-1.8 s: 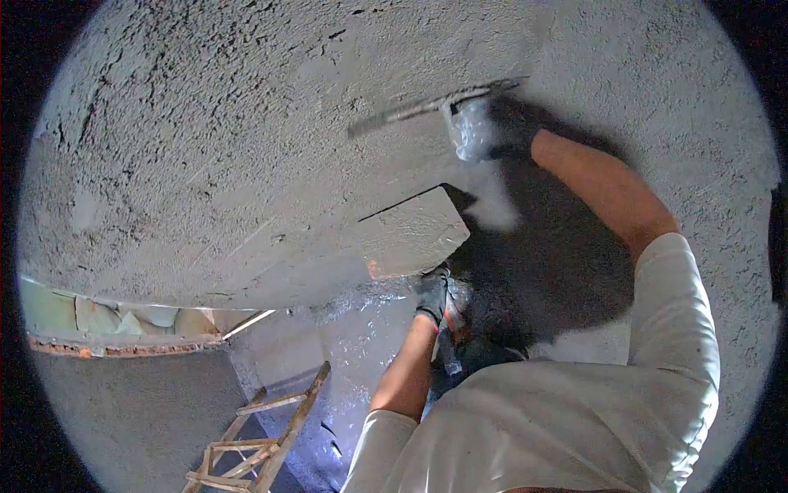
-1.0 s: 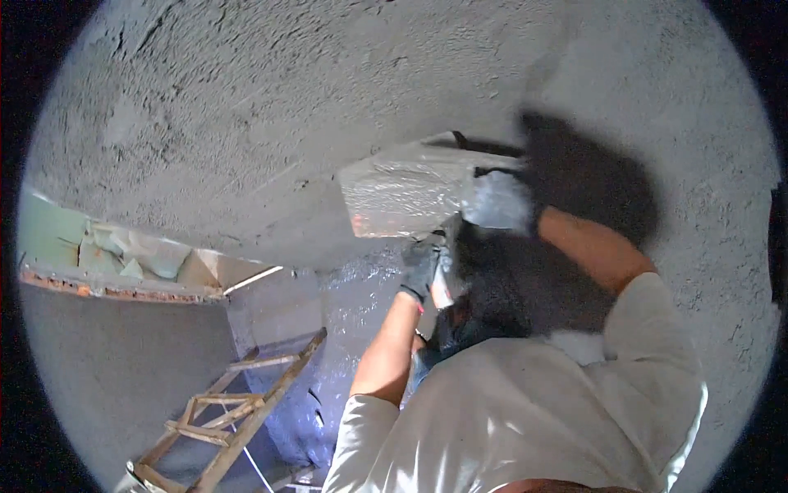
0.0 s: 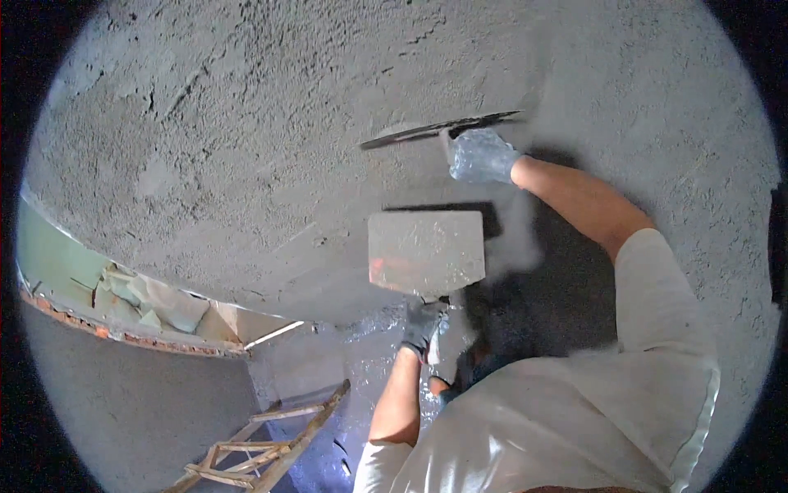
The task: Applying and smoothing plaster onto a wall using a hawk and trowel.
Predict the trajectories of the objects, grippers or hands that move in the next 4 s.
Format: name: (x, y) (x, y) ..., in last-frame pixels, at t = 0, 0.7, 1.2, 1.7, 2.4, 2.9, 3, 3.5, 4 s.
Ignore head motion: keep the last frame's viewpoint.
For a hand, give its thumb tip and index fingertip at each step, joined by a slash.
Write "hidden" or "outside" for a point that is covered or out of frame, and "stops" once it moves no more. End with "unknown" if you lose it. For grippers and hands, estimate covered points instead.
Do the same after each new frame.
rectangular steel plastering trowel: (441, 129) (433, 51) (468, 221) (531, 424) (542, 426) (517, 399) (522, 404) (520, 398) (504, 404)
plaster hawk with handle: (426, 251) (421, 236) (424, 244) (376, 327) (443, 390) (471, 398) (474, 400) (478, 398) (471, 394)
left hand: (438, 307)/(438, 303) (450, 287)/(452, 285) (460, 286)/(457, 292) (386, 377)/(387, 378) (427, 394)/(422, 399) (448, 400)/(448, 399) (449, 401)/(448, 399) (455, 400)/(455, 395) (444, 399)/(443, 395)
right hand: (460, 158)/(454, 140) (462, 87)/(446, 52) (474, 257)/(475, 245) (518, 388)/(521, 395) (532, 432)/(534, 418) (504, 404)/(509, 403) (502, 404)/(507, 403) (503, 407)/(507, 404) (491, 411)/(498, 413)

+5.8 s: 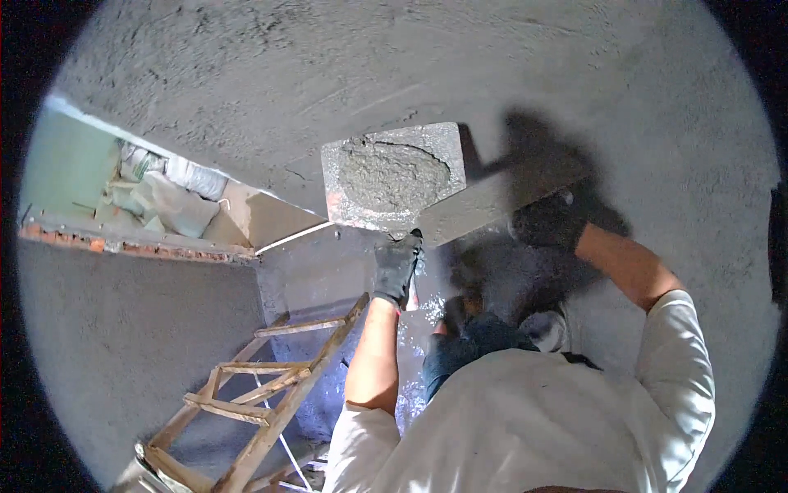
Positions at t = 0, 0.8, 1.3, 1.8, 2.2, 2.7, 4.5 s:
rectangular steel plastering trowel: (505, 197) (440, 143) (449, 122) (380, 162) (432, 113) (407, 210) (318, 148)
plaster hawk with handle: (394, 176) (396, 187) (378, 189) (354, 212) (376, 198) (358, 183) (354, 217)
left hand: (416, 242)/(412, 244) (421, 227)/(418, 234) (398, 234)/(398, 238) (381, 248)/(382, 251) (398, 236)/(399, 241) (395, 238)/(394, 230) (373, 253)/(370, 258)
right hand: (516, 219)/(511, 213) (449, 159)/(450, 160) (436, 141)/(432, 122) (400, 185)/(404, 178) (440, 142)/(446, 131) (421, 232)/(422, 220) (339, 176)/(346, 167)

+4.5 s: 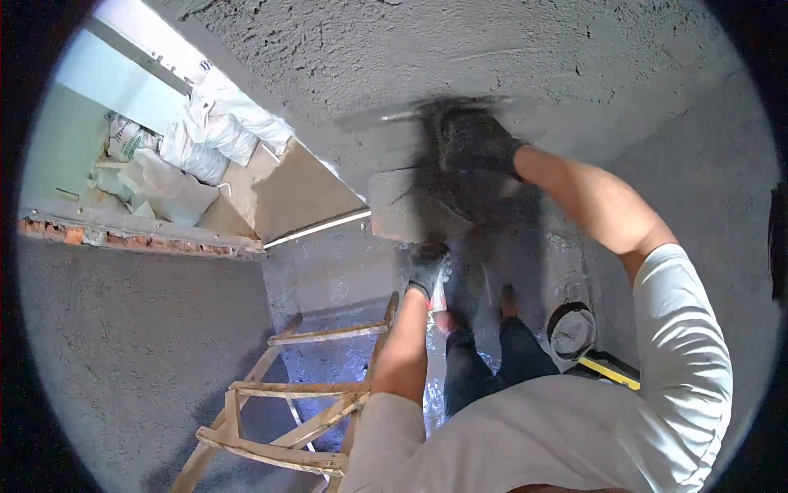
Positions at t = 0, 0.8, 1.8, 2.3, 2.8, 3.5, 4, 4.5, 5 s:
rectangular steel plastering trowel: (425, 113) (472, 202) (474, 232) (555, 260) (544, 301) (538, 299) (505, 260) (496, 265) (487, 261)
plaster hawk with handle: (425, 205) (424, 211) (429, 223) (434, 275) (430, 278) (401, 243) (412, 259) (402, 276) (399, 277)
left hand: (447, 248)/(443, 254) (448, 260)/(449, 261) (467, 267)/(465, 267) (461, 308)/(461, 311) (459, 294)/(461, 295) (426, 277)/(424, 269) (430, 286)/(430, 281) (421, 304)/(421, 297) (421, 304)/(419, 297)
right hand: (452, 152)/(458, 143) (479, 232)/(476, 218) (474, 258)/(472, 245) (545, 286)/(548, 284) (533, 314)/(536, 316) (521, 299)/(519, 305) (517, 266)/(514, 271) (497, 254)/(497, 258) (495, 254)/(492, 259)

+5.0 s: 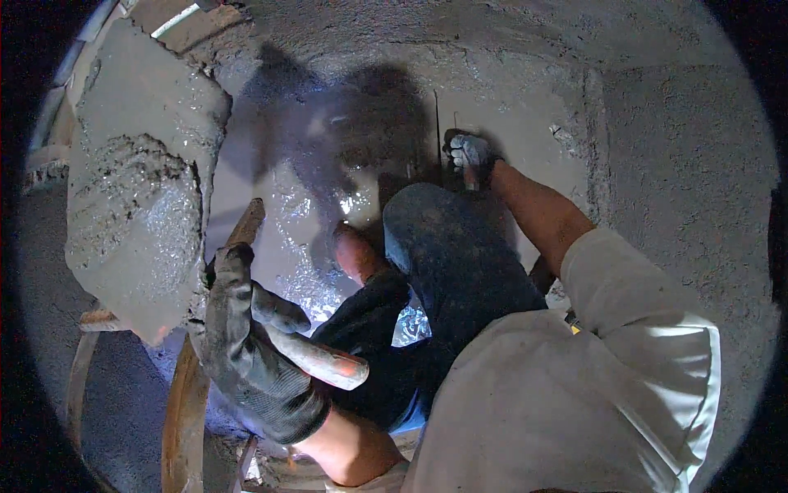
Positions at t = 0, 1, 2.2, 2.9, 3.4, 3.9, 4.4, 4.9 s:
rectangular steel plastering trowel: (446, 145) (470, 132) hidden hidden hidden hidden outside outside
plaster hawk with handle: (145, 182) (172, 125) outside outside outside outside outside outside
left hand: (242, 294)/(243, 253) (275, 248)/(272, 212) (523, 79)/(513, 83) (447, 15)/(446, 24) (478, 27)/(476, 37) (466, 14)/(472, 24) (519, 43)/(506, 25) (572, 41)/(552, 41)

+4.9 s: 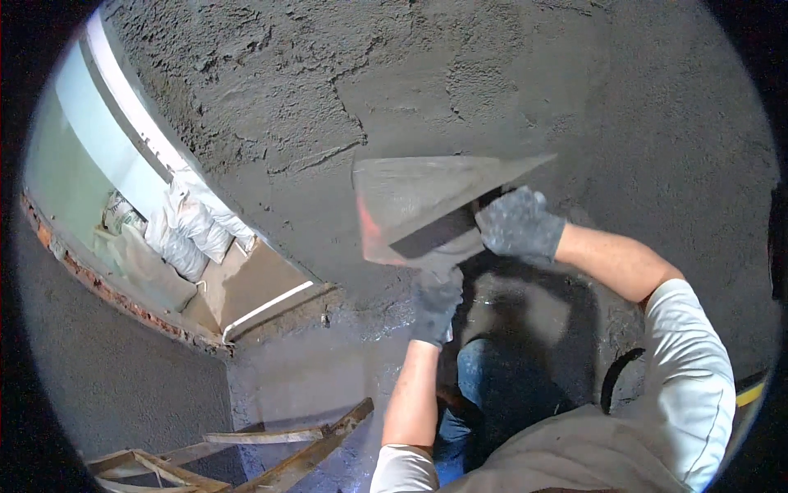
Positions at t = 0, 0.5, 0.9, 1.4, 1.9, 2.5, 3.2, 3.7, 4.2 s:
rectangular steel plastering trowel: (465, 203) (362, 102) (385, 26) (453, 185) (260, 52) (389, 28) (259, 56) outside (452, 177)
plaster hawk with handle: (421, 207) (412, 233) (430, 224) (435, 228) (407, 238) (393, 237) (404, 238) (424, 232) (420, 241)
left hand: (460, 267)/(455, 273) (478, 268)/(478, 273) (471, 265)/(471, 269) (476, 274)/(476, 272) (440, 272)/(444, 281) (430, 275)/(433, 276) (436, 273)/(444, 279) (456, 273)/(459, 274) (458, 271)/(461, 276)
right hand: (492, 235)/(493, 221) (433, 111)/(429, 100) (420, 58)/(420, 41) (457, 211)/(450, 189) (277, 95)/(280, 92) (400, 78)/(401, 68) (242, 117)/(248, 128) (393, 47)/(381, 41) (478, 213)/(471, 203)

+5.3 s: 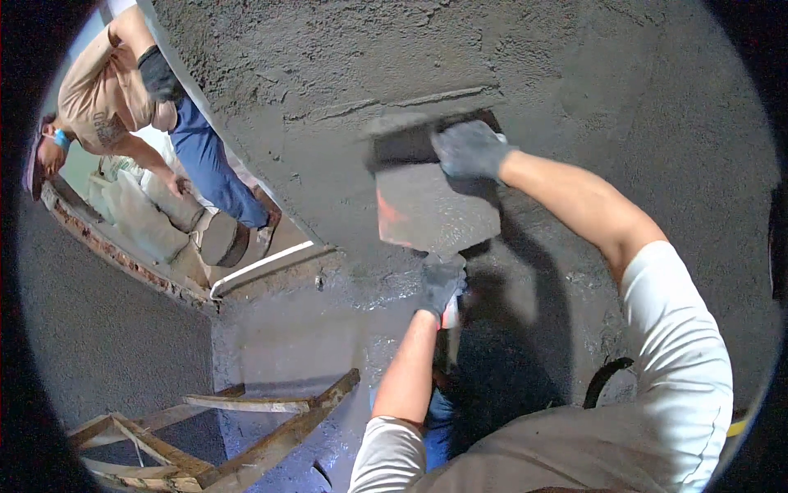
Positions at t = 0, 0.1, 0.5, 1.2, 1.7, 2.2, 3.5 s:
rectangular steel plastering trowel: (431, 129) (394, 108) (430, 36) (586, 345) (659, 397) (635, 404) (644, 293)
plaster hawk with handle: (437, 207) (417, 220) (423, 216) (477, 231) (553, 392) (562, 402) (591, 294)
left hand: (461, 259)/(459, 261) (451, 260)/(452, 266) (453, 254)/(455, 262) (467, 289)/(469, 286) (498, 343)/(501, 341) (531, 355)/(534, 354) (547, 313)/(550, 310)
right hand: (448, 156)/(450, 152) (419, 136)/(421, 129) (452, 64)/(454, 49) (581, 359)/(584, 352) (633, 392)/(634, 387) (618, 404)/(618, 398) (636, 315)/(634, 299)

